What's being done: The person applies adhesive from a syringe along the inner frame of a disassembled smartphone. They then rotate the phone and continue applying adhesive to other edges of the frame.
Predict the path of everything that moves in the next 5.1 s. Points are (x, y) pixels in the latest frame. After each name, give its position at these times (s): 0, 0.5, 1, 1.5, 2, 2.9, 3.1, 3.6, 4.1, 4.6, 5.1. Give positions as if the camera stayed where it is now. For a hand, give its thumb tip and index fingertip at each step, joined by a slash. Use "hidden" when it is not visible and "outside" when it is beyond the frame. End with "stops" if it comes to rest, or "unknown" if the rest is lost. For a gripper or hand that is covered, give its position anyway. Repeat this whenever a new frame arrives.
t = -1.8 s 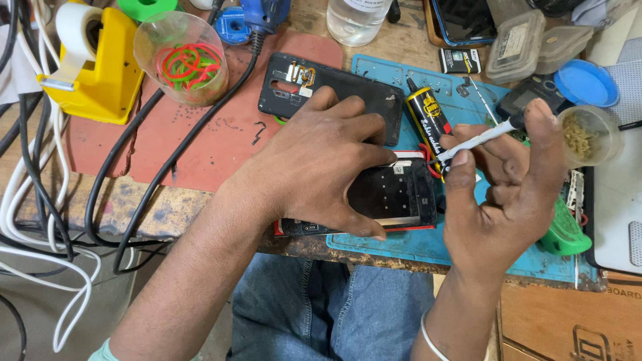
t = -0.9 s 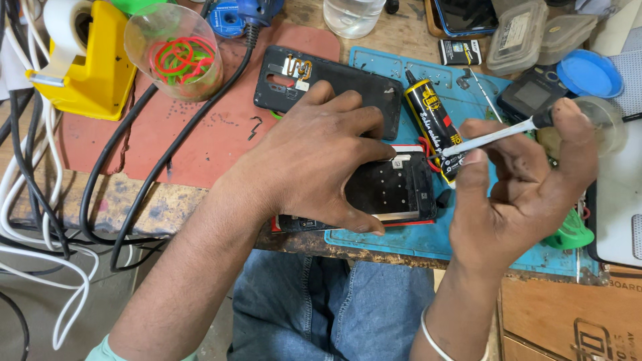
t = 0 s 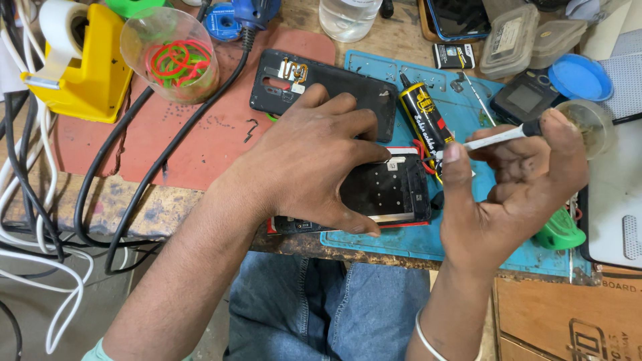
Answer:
white precision screwdriver with black cap: (487, 141) (487, 143) (496, 147) (484, 143) (484, 155) (505, 171) (510, 172) (506, 171) (491, 171) (482, 175) (484, 176)
left hand: (362, 236)/(377, 157) (363, 237)/(376, 159) (366, 236)/(376, 159) (360, 234)/(379, 163) (354, 236)/(381, 163) (385, 206)/(386, 162) (391, 184)/(384, 170) (388, 169)/(382, 155) (347, 107)/(356, 97) (347, 108)/(354, 92) (355, 116)/(354, 97)
right hand: (461, 155)/(540, 137) (453, 155)/(546, 140) (471, 160)/(555, 148) (457, 157)/(537, 143) (453, 169)/(548, 152) (470, 188)/(581, 176) (472, 189)/(582, 181) (478, 185)/(583, 174) (460, 183)/(558, 169) (468, 183)/(549, 167) (462, 187)/(534, 176)

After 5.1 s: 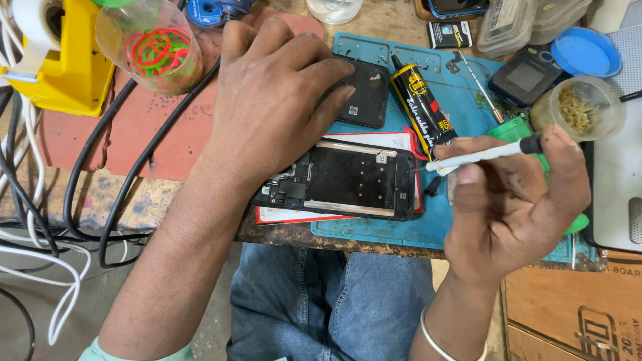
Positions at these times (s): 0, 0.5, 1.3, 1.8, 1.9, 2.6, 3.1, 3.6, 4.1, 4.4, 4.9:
white precision screwdriver with black cap: (481, 156) (481, 158) (474, 166) (480, 185) (486, 181) (496, 190) (468, 121) (462, 92) (430, 94) (401, 103) (450, 158)
left hand: (343, 98)/(341, 76) (347, 99)/(341, 81) (349, 99)/(343, 80) (350, 93)/(347, 69) (351, 85)/(349, 58) (356, 75)/(349, 47) (355, 65)/(347, 52) (363, 39)/(350, 38) (317, 72)/(303, 79) (285, 100)/(268, 108) (303, 112)/(275, 113)
right hand: (459, 170)/(536, 154) (455, 169)/(542, 156) (450, 182)/(541, 164) (466, 195)/(558, 184) (464, 193)/(547, 177) (450, 174)/(483, 159) (453, 137)/(529, 97) (444, 105)/(501, 61) (414, 117)/(457, 63) (388, 125)/(425, 68) (434, 168)/(509, 139)

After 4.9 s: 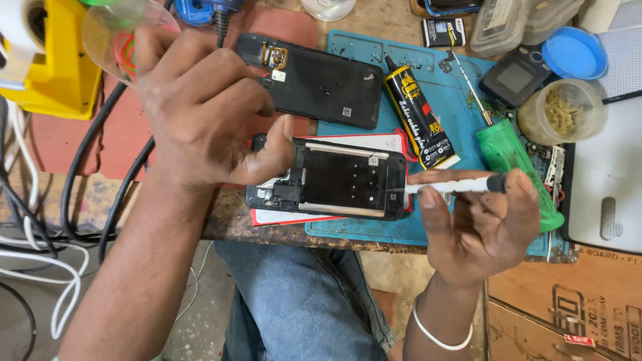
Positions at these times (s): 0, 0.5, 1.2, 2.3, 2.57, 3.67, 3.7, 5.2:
white precision screwdriver with black cap: (449, 187) (459, 214) (452, 206) (453, 211) (457, 209) (435, 205) (440, 204) (459, 197)
left hand: (287, 118)/(254, 116) (270, 119)/(235, 123) (265, 117)/(238, 118) (264, 121)/(240, 122) (262, 119)/(240, 122) (326, 192)/(334, 175) (324, 189)/(332, 175) (301, 113)/(299, 98)
right hand: (429, 193)/(520, 178) (431, 217)/(536, 209) (438, 214)/(510, 208) (427, 221)/(516, 220) (429, 217)/(523, 213) (412, 204)/(521, 216) (415, 205)/(523, 217) (431, 201)/(518, 207)

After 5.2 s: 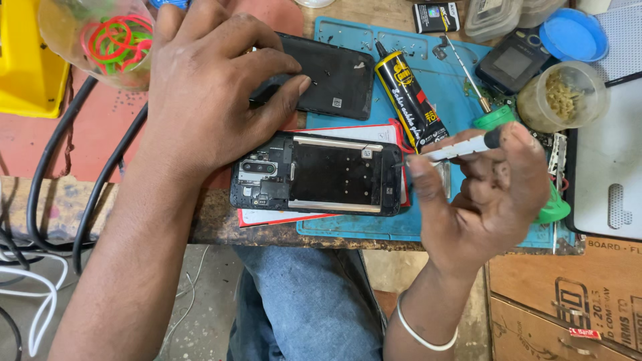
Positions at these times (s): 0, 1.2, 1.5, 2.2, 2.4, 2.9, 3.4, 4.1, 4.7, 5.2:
white precision screwdriver with black cap: (453, 151) (496, 157) (509, 208) (490, 204) (488, 210) (479, 192) (458, 201) (455, 193) (452, 190) (462, 189)
left hand: (286, 88)/(282, 73) (289, 83)/(281, 71) (282, 86)/(280, 69) (332, 210)/(332, 130) (329, 212)/(334, 129) (326, 213)/(329, 130) (325, 211)/(329, 128) stops
right hand: (427, 162)/(513, 149) (461, 173)/(583, 169) (471, 209)/(609, 208) (454, 202)/(569, 208) (453, 200)/(559, 215) (447, 201)/(557, 187) (426, 202)/(518, 203) (426, 204)/(510, 193) (425, 201)/(508, 189) (439, 198)/(531, 190)

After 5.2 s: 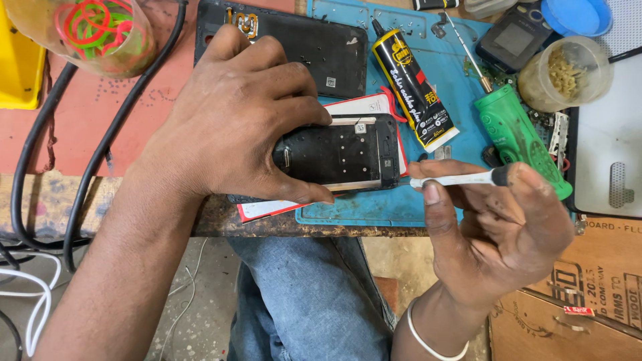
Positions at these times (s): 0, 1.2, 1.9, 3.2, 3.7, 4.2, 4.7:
white precision screwdriver with black cap: (456, 180) (464, 178) (469, 177) (438, 158) (455, 161) (494, 155) (482, 156)
left hand: (318, 204)/(316, 121) (318, 202)/(314, 122) (317, 201)/(314, 121) (323, 180)/(331, 165) (279, 63)/(275, 47) (327, 207)/(326, 108) (324, 210)/(326, 114)
right hand: (434, 189)/(526, 180) (438, 183)/(540, 171) (436, 180)/(550, 159) (419, 167)/(529, 143) (439, 168)/(550, 161) (460, 163)/(589, 172) (446, 163)/(561, 169)

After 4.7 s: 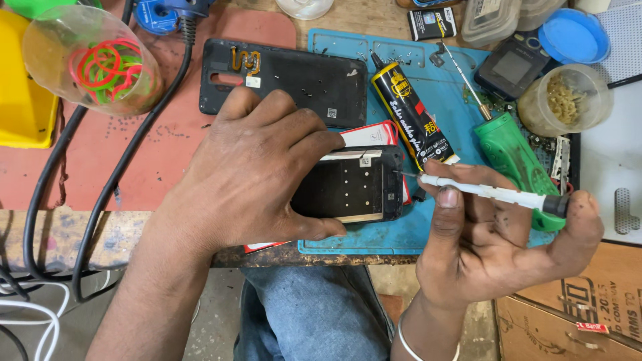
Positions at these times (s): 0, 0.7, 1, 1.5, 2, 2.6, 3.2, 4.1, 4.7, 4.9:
white precision screwdriver with black cap: (485, 192) (467, 192) (477, 193) (488, 196) (495, 196) (514, 209) (407, 211) (329, 227) (279, 159) (272, 160)
disassembled black smartphone: (316, 188) (314, 187) (316, 188) (316, 188) (316, 186) (322, 188) (315, 200) (305, 207) (298, 208) (293, 209)
left hand: (329, 240)/(331, 147) (328, 240)/(333, 144) (329, 242)/(335, 141) (329, 242)/(335, 143) (328, 241)/(337, 143) (339, 237)/(349, 129) (283, 248)/(230, 159) (276, 262)/(213, 153) (272, 267)/(188, 142) (270, 267)/(186, 143)
right hand: (449, 196)/(562, 209) (435, 192)/(547, 207) (434, 194)/(547, 211) (455, 197)/(566, 229) (462, 194)/(579, 235) (483, 203)/(606, 244) (389, 214)/(495, 219) (319, 229)/(406, 214) (277, 171)/(333, 142) (273, 172)/(322, 145)

